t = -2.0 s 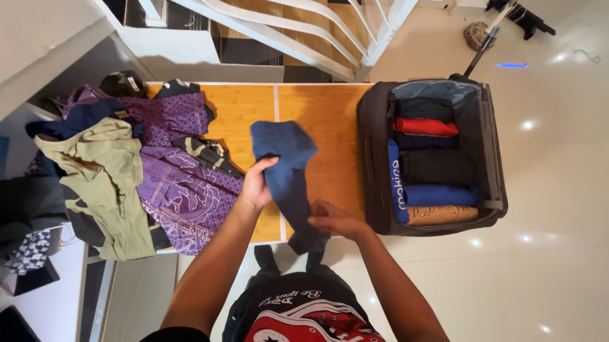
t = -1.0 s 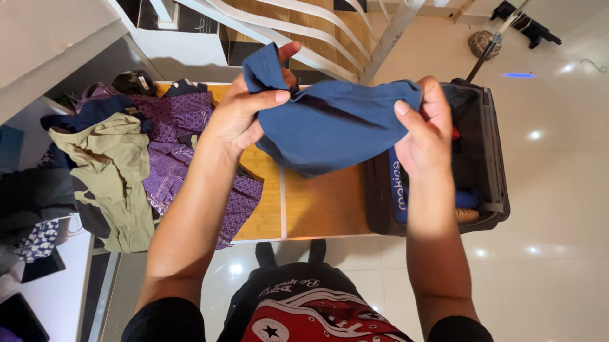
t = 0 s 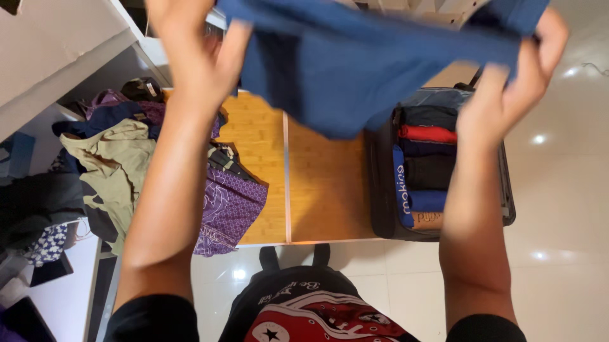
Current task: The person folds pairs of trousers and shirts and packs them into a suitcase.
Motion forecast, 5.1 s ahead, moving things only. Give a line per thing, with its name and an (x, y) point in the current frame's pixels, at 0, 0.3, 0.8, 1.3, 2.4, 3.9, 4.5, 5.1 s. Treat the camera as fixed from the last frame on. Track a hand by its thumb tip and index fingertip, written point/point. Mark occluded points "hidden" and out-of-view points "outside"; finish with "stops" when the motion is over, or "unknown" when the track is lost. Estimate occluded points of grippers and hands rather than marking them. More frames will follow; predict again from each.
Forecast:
slate blue T-shirt: (352, 62) (291, 123) (283, 153) (276, 156) (276, 149) (259, 146) (287, 148) (296, 143)
right hand: (488, 62)/(491, 37) (361, 197)/(370, 197) (294, 247)/(295, 243) (338, 191)/(340, 186) (344, 119)/(347, 118) (297, 140)/(295, 123) (327, 136)/(326, 122) (261, 115)/(259, 103)

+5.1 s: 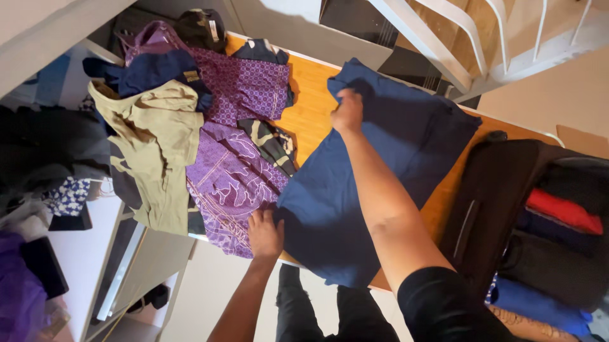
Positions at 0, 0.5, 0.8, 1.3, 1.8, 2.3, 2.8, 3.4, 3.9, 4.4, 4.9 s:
slate blue T-shirt: (366, 171) (373, 187) (385, 189) (382, 190) (389, 198) (391, 201) (388, 202) (392, 190) (391, 187) (396, 191) (391, 199)
left hand: (284, 222)/(269, 209) (301, 253)/(298, 247) (313, 267)/(318, 261) (323, 281)/(330, 265) (326, 258)/(313, 240) (320, 258)/(317, 245) (299, 267)/(314, 262) (322, 241)/(310, 229) (332, 271)/(343, 262) (342, 253)/(344, 249) (338, 260)/(338, 253)
right hand: (335, 114)/(337, 97) (377, 91)/(384, 86) (438, 121)/(449, 121) (439, 143)/(453, 135) (391, 227)/(405, 215) (365, 273)/(368, 268) (360, 295)/(356, 282) (363, 275)/(368, 277) (364, 266)/(364, 269) (356, 278)/(363, 264) (360, 280)/(366, 267)

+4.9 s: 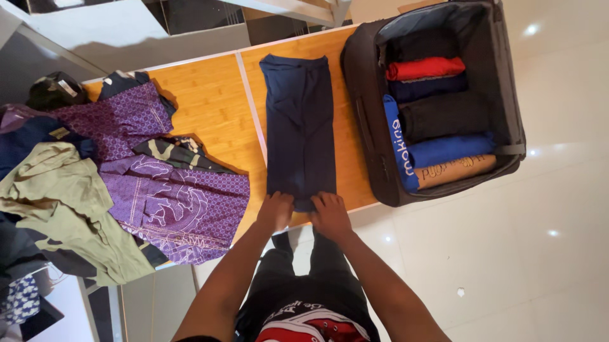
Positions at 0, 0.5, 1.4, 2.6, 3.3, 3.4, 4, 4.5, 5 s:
slate blue T-shirt: (301, 133) (301, 133) (294, 142) (296, 148) (297, 154) (298, 157) (301, 163) (305, 161) (307, 165)
left hand: (291, 208)/(289, 204) (293, 203)/(298, 191) (294, 199)/(291, 190) (298, 188)/(294, 182) (298, 191)/(295, 180) (298, 196)/(298, 176) (300, 180)/(295, 166) (299, 169)/(291, 162) (293, 176)/(288, 165)
right hand: (314, 212)/(313, 199) (315, 201)/(311, 189) (309, 211)/(305, 192) (317, 200)/(314, 180) (315, 189)/(308, 174) (316, 184)/(311, 172) (315, 181)/(313, 167) (319, 170)/(322, 150) (315, 150)/(324, 146)

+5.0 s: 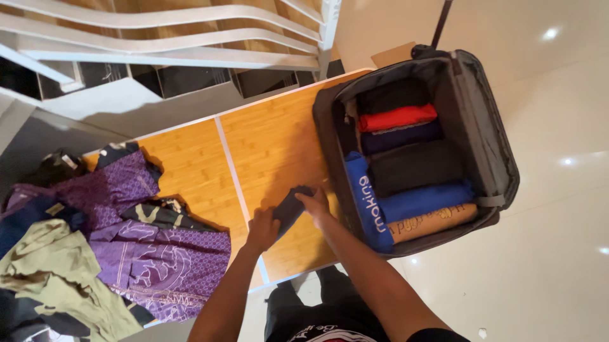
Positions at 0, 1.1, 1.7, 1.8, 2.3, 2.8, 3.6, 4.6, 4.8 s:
slate blue T-shirt: (289, 210) (397, 150) (400, 143) (399, 139) (410, 126) stops
light olive green T-shirt: (52, 277) (52, 277) (52, 277) (52, 277) (52, 277) (67, 281) (130, 325) (108, 337) (118, 330)
left hand: (277, 222)/(272, 210) (398, 150)/(403, 135) (355, 175)/(361, 160) (312, 182)/(314, 170) (127, 276)/(112, 267) (80, 290)/(44, 288) outside outside outside
right hand: (298, 194)/(308, 187) (414, 156)/(420, 138) (420, 151)/(426, 132) (407, 147)/(412, 131) (215, 218)/(202, 207) (150, 278)/(130, 272) (153, 287)/(138, 278) (335, 275)/(320, 264) (331, 261)/(316, 247)

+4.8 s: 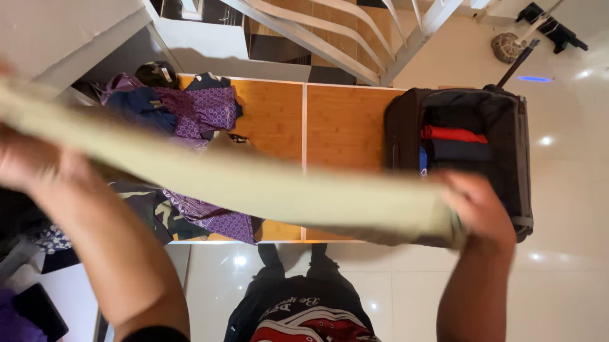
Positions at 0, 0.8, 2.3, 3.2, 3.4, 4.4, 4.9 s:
light olive green T-shirt: (243, 185) (304, 152) (300, 157) (286, 160) (288, 160) (292, 156) (298, 151)
left hand: (37, 62)/(15, 68) (316, 217)/(309, 196) (342, 222)/(337, 210) (305, 244)/(303, 244) (313, 243)/(310, 243) (328, 223)/(323, 221) (333, 235)/(329, 228)
right hand: (440, 190)/(428, 177) (371, 165)/(378, 147) (385, 99)/(385, 106) (340, 127)/(337, 113) (347, 126)/(343, 110) (320, 136)/(318, 123) (382, 105)/(384, 107)

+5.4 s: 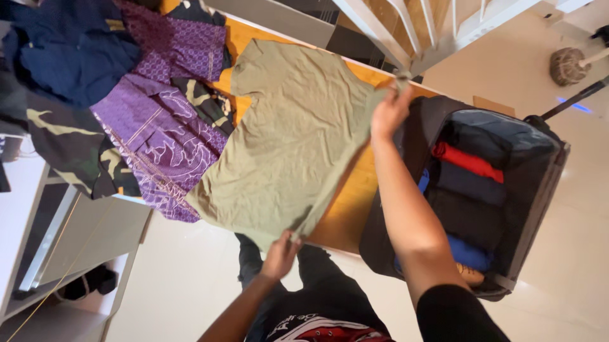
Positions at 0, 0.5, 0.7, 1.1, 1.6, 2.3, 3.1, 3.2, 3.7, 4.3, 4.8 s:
light olive green T-shirt: (290, 141) (285, 149) (285, 144) (286, 142) (279, 143) (288, 149) (293, 160) (292, 162) (309, 154) (319, 155) (317, 152)
left hand: (297, 241)/(293, 234) (265, 232)/(260, 228) (264, 234)/(260, 233) (251, 227)/(244, 226) (204, 202)/(193, 191) (212, 226)/(210, 218) (243, 252)/(246, 238) (240, 253)/(243, 240) (247, 221)/(233, 204) (255, 223)/(248, 210) (244, 233)/(234, 235)
right hand: (396, 88)/(401, 85) (355, 97)/(358, 95) (360, 109)/(361, 110) (354, 133)/(357, 127) (251, 93)/(241, 68) (309, 71)/(315, 66) (305, 120)/(307, 93) (296, 124)/(296, 99) (318, 212)/(322, 209) (302, 234)/(309, 231) (294, 230)/(302, 230)

